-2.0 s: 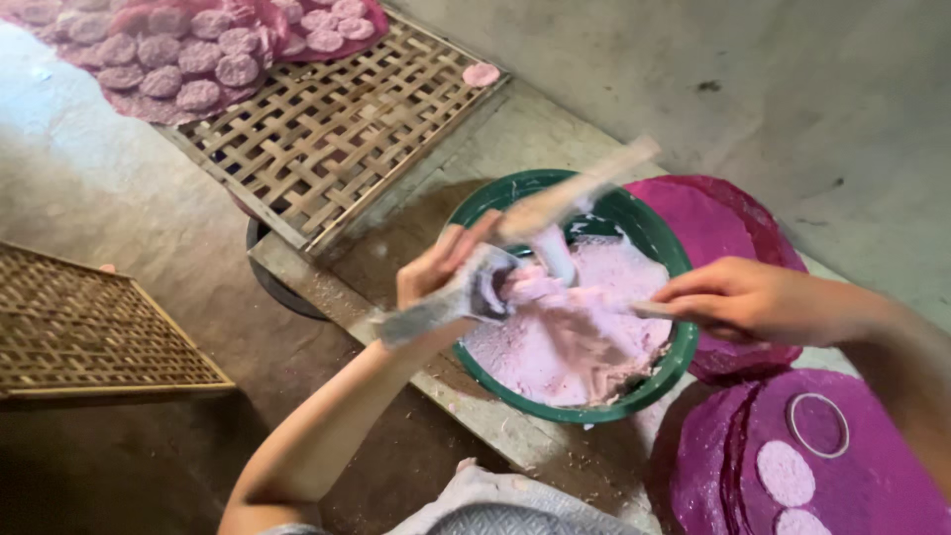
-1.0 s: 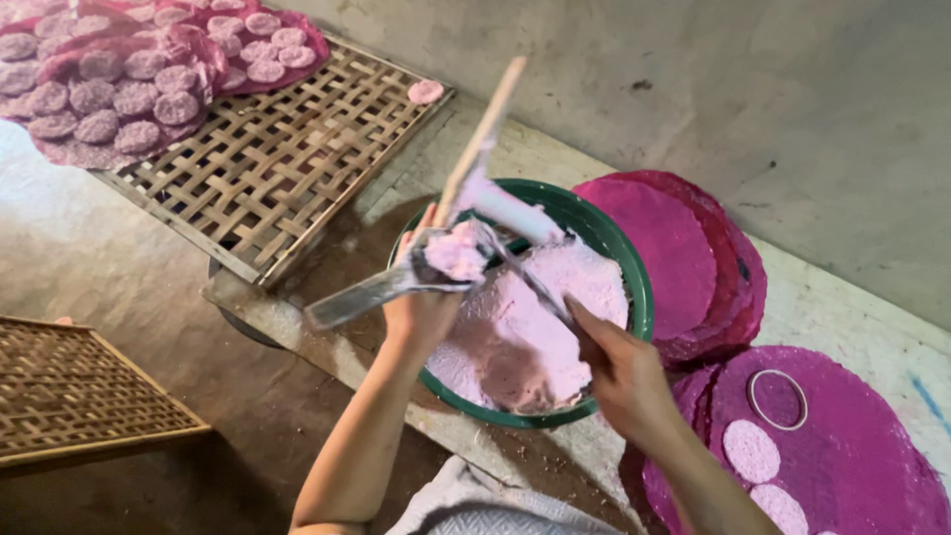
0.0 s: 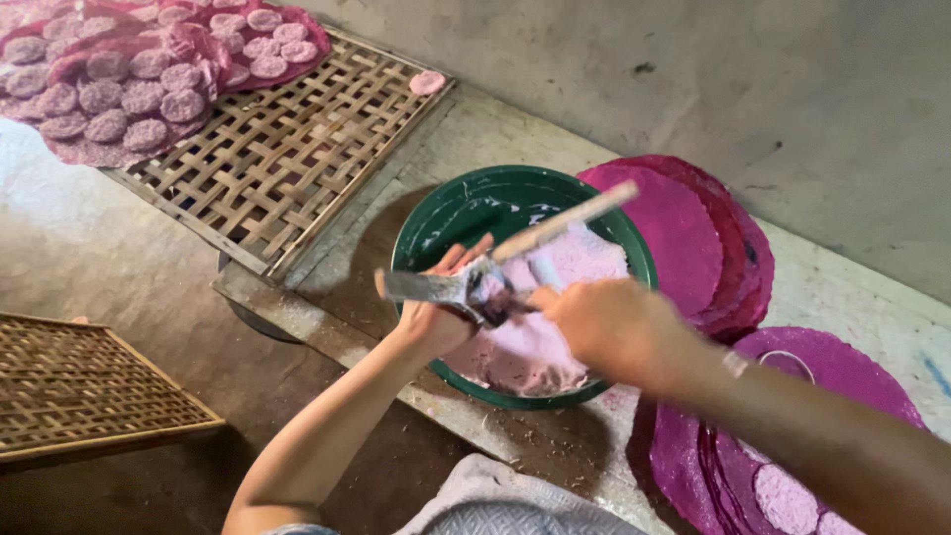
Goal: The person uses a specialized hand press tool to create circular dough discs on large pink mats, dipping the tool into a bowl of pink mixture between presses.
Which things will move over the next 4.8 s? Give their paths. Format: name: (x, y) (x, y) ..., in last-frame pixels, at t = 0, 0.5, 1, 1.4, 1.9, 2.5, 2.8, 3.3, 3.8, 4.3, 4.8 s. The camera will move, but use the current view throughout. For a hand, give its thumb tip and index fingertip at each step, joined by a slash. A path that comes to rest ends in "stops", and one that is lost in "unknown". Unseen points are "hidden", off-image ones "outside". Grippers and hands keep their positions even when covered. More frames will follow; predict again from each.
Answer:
wooden hand press with brass nozzle: (487, 282) (475, 283) (444, 255) (461, 222) (823, 463) (883, 504) outside outside outside outside (876, 431)
dough spatula knife: (520, 302) (502, 305) (508, 298) (515, 330) (534, 323) stops
thin white ring mold: (785, 374) (785, 374) (785, 374) (785, 374) (785, 374) (785, 374) (785, 374) (776, 426) (810, 447) (819, 438) (819, 438)
round pink mesh mat: (820, 424) (820, 424) (820, 424) (820, 424) (820, 424) (820, 424) (818, 443) (876, 464) (933, 446) stops
left hand: (497, 295)/(496, 258) (481, 315)/(483, 277) (457, 279)/(417, 211) (477, 293)/(480, 268) (731, 490)/(732, 437) (843, 511)/(843, 483) (738, 339)/(723, 319) (735, 473)/(763, 427) (798, 474)/(808, 410) (851, 368)/(898, 353) (755, 305)/(783, 308)
right hand: (565, 323)/(550, 302) (570, 329)/(556, 310) (537, 336)/(522, 302) (567, 334)/(563, 288) outside outside outside outside outside outside (948, 483)/(898, 534)

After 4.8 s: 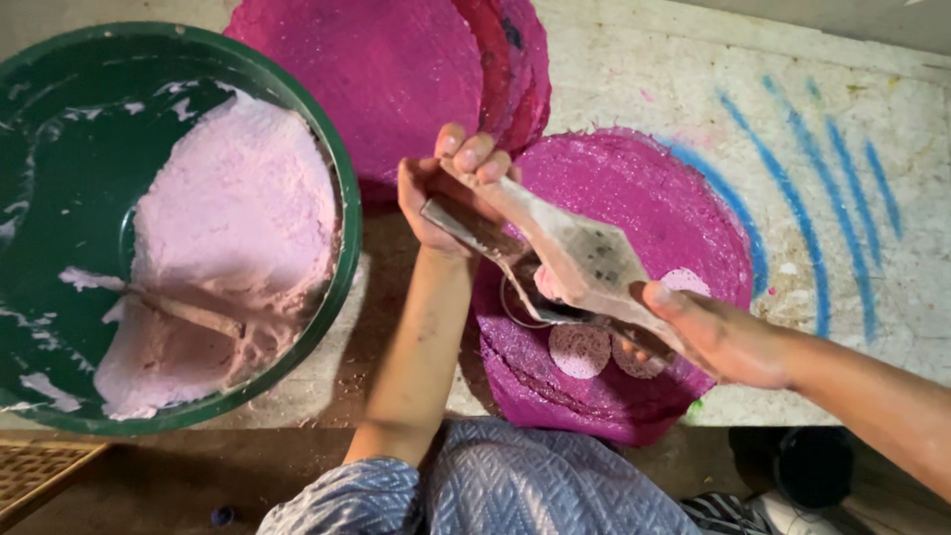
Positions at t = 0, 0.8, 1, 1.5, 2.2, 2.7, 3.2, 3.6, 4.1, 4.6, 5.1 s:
wooden hand press with brass nozzle: (576, 265) (556, 255) (559, 269) (573, 251) (738, 283) (752, 281) (608, 234) (556, 198) (558, 176) (576, 194) (559, 177)
thin white ring mold: (532, 296) (532, 296) (532, 296) (532, 296) (533, 289) (529, 222) stops
left hand: (413, 165)/(443, 158) (411, 132)/(444, 141) (426, 150)/(455, 161) (446, 139)/(473, 145) (537, 328)/(526, 236) (537, 264)/(521, 170) (453, 89)/(516, 107) (402, 91)/(443, 110) (421, 70)/(453, 89) (448, 98)/(472, 113) (434, 60)/(470, 77)
right hand: (651, 287)/(630, 339) (618, 287)/(597, 316) (621, 291)/(620, 353) (625, 280)/(620, 323) (810, 373)/(707, 284) (818, 372)/(714, 297) (666, 241)/(649, 301) (607, 204)/(619, 265) (607, 189)/(612, 224) (619, 200)/(639, 256) (612, 188)/(605, 220)

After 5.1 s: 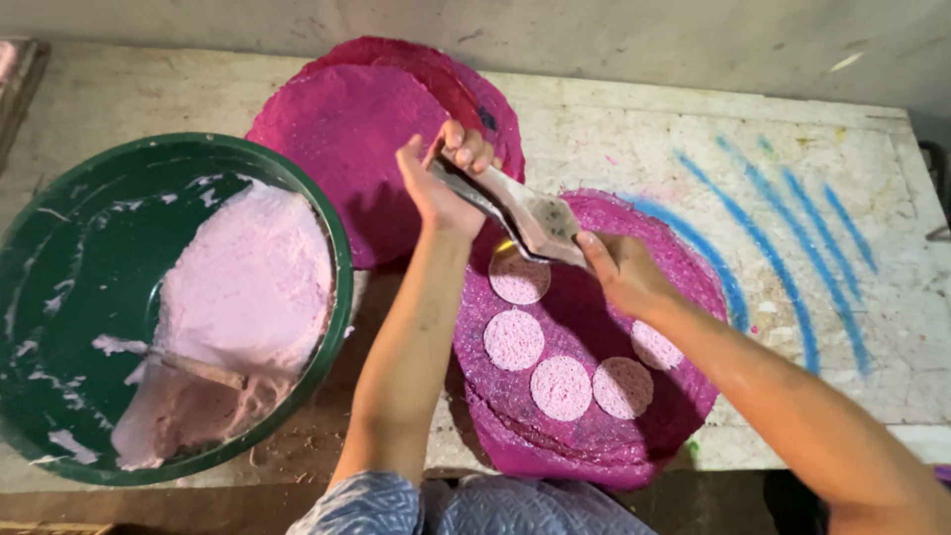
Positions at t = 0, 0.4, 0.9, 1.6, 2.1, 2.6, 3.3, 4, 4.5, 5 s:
wooden hand press with brass nozzle: (538, 226) (648, 249) (784, 338) (589, 466) outside outside outside outside (53, 371) (14, 391)
dough spatula knife: (175, 361) (175, 361) (175, 361) (175, 361) (175, 361) (175, 361) (193, 279) (232, 431) (133, 355) (57, 393)
thin white ring mold: (519, 275) (516, 275) (570, 302) (565, 340) stops
left hand: (421, 135)/(452, 147) (534, 293)/(495, 233) (582, 339)/(563, 259) (591, 507)/(610, 430) outside outside outside outside (74, 428)/(34, 340) (51, 413)/(9, 350)
right hand: (587, 233)/(586, 263) (707, 294)/(636, 314) (819, 405)/(725, 380) outside/(654, 433) outside (150, 351)/(126, 346) (170, 298)/(163, 290) (206, 486)/(168, 461) (80, 413)/(68, 394) (61, 454)/(35, 440)

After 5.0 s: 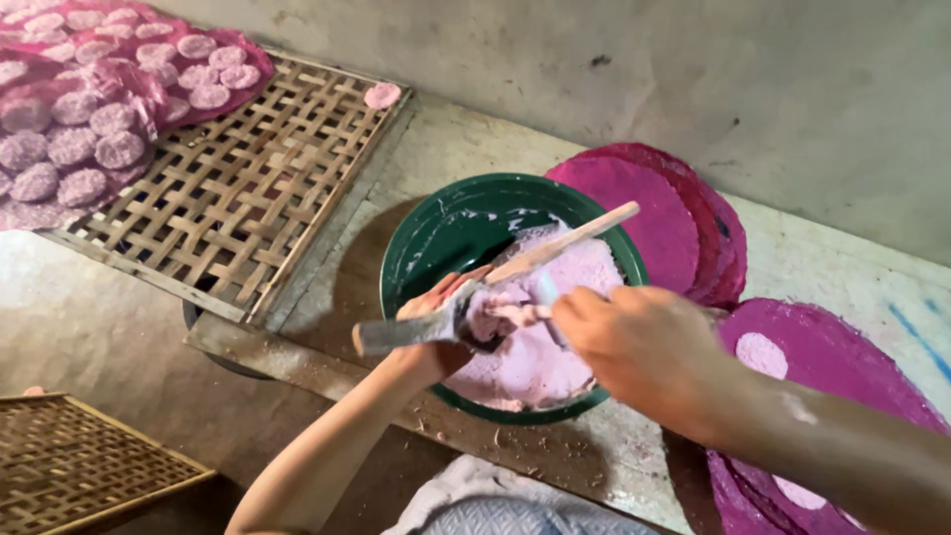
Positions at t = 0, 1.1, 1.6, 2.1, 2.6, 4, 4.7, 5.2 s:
wooden hand press with brass nozzle: (478, 305) (454, 245) (593, 290) (877, 473) outside (932, 379) (939, 380) (918, 366)
dough spatula knife: (528, 312) (515, 313) (511, 330) (507, 345) stops
left hand: (495, 328)/(486, 276) (452, 259)/(441, 215) (559, 365)/(575, 360) (793, 474)/(811, 444) outside (819, 275)/(833, 278) (825, 271)/(849, 274) (854, 241)/(895, 253)
right hand: (596, 345)/(579, 331) (534, 334)/(528, 301) (719, 290)/(705, 230) outside outside outside outside outside/(930, 455)

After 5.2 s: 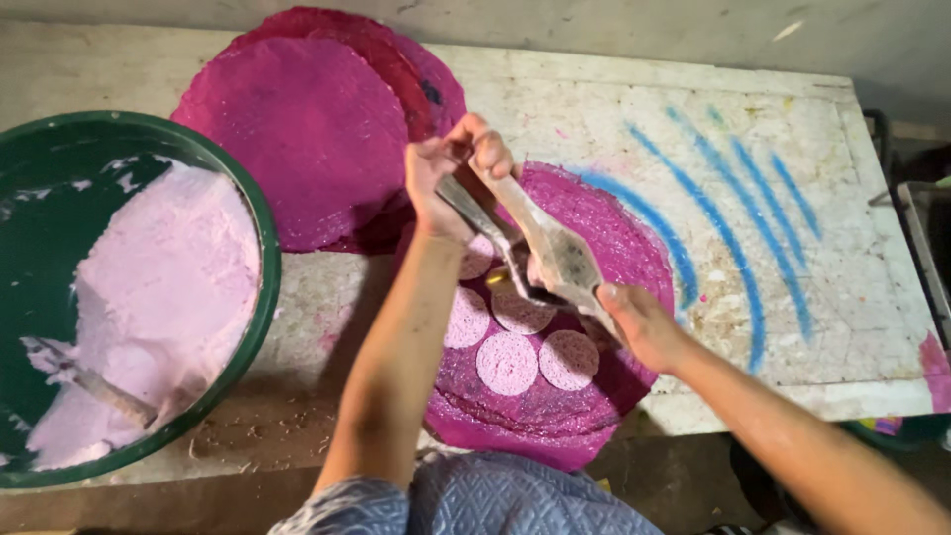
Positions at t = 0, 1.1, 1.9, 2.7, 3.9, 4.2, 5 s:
wooden hand press with brass nozzle: (550, 260) (791, 385) (778, 387) (754, 375) (537, 313) (519, 274) (498, 251)
thin white ring mold: (523, 303) (526, 304) (528, 305) (474, 300) stops
round pink mesh mat: (535, 297) (535, 297) (535, 297) (541, 311) (549, 310) stops
left hand: (442, 136)/(478, 143) (546, 293)/(544, 288) (542, 340)/(518, 262) (432, 290)/(420, 265) (408, 221)/(483, 198) (375, 179)/(413, 199) (373, 167)/(400, 187)
right hand: (609, 287)/(605, 329) (816, 468)/(753, 367) (799, 469)/(738, 379) (780, 447)/(709, 376) (611, 336)/(580, 379) (572, 267)/(587, 330) (540, 260)/(549, 287)

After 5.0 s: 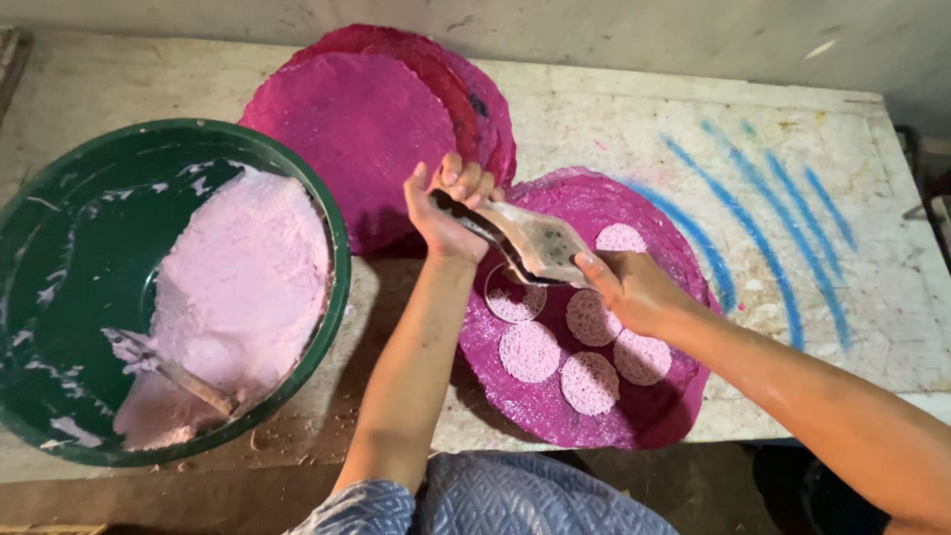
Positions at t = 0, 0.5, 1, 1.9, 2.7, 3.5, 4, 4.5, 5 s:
wooden hand press with brass nozzle: (538, 247) (545, 252) (521, 247) (790, 363) (542, 498) (4, 468) outside outside outside
dough spatula knife: (172, 372) (172, 372) (172, 372) (172, 372) (172, 372) hidden hidden (144, 379) (156, 364)
thin white ring mold: (514, 293) (514, 293) (514, 293) (546, 261) (554, 294) (554, 294) (554, 294) (554, 294) hidden
left hand: (422, 167)/(447, 185) (435, 183)/(453, 197) (408, 161)/(443, 175) (534, 291)/(554, 215) (511, 517)/(537, 476) outside outside outside (36, 364)/outside
right hand: (580, 256)/(585, 284) (585, 260)/(595, 298) (573, 258)/(570, 298) (824, 426)/(739, 389) outside/(607, 470) (189, 363)/(182, 330) (198, 380)/(156, 344) (165, 373)/(136, 387) (187, 376)/(201, 358)

